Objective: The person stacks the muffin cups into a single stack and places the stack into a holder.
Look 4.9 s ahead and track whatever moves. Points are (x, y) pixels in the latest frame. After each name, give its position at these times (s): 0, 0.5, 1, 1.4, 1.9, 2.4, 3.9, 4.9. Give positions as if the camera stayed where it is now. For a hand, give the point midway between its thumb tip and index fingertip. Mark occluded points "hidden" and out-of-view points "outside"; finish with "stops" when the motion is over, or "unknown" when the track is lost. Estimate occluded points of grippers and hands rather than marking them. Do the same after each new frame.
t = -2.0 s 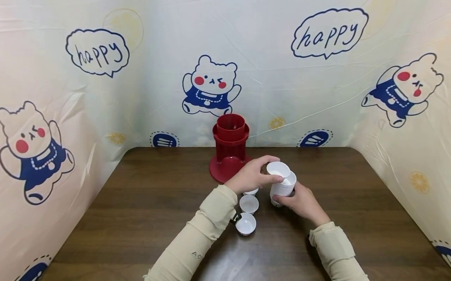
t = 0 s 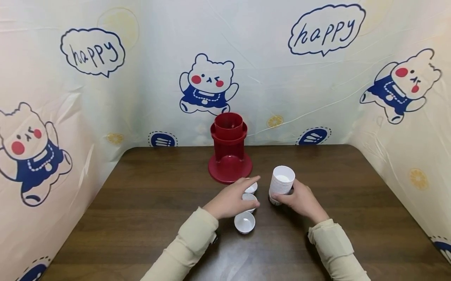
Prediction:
white muffin cup: (245, 223) (244, 222) (245, 222) (242, 221) (239, 210) (243, 197) (283, 168) (283, 176)
left hand: (254, 190) (237, 221) (238, 226) (239, 226) (236, 211) (239, 196) (280, 165) (275, 175)

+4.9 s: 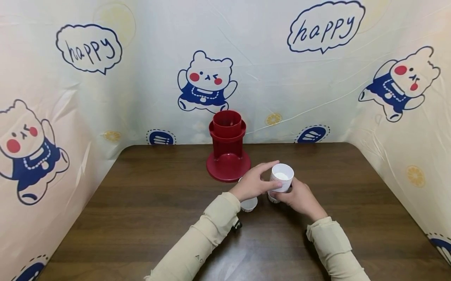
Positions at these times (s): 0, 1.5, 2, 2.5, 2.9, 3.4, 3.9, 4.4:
white muffin cup: (249, 205) (250, 205) (249, 201) (251, 178) (270, 164) (281, 164) (282, 172) hidden
left hand: (274, 173) (244, 206) (244, 201) (247, 176) (265, 162) (277, 163) (279, 170) (261, 176)

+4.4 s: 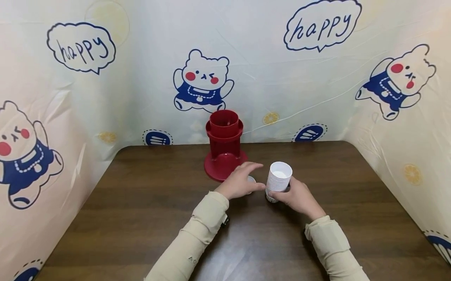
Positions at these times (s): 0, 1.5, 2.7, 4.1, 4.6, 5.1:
stack of white muffin cups: (278, 181) (278, 182) (277, 186) (272, 165) (254, 127) (232, 92)
white muffin cup: (251, 182) (248, 167) (278, 168) hidden hidden hidden
left hand: (258, 176) (248, 164) (279, 165) (263, 161) (244, 122) (221, 86)
right hand: (269, 187) (268, 188) (267, 187) (265, 167) (247, 128) (224, 92)

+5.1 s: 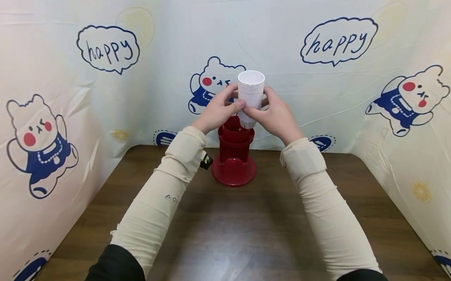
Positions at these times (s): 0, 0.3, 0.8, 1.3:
stack of white muffin cups: (249, 98) (238, 100) (236, 110) hidden
left hand: (239, 93) (228, 94) (226, 109) unknown
right hand: (242, 98) (231, 98) (229, 113) unknown

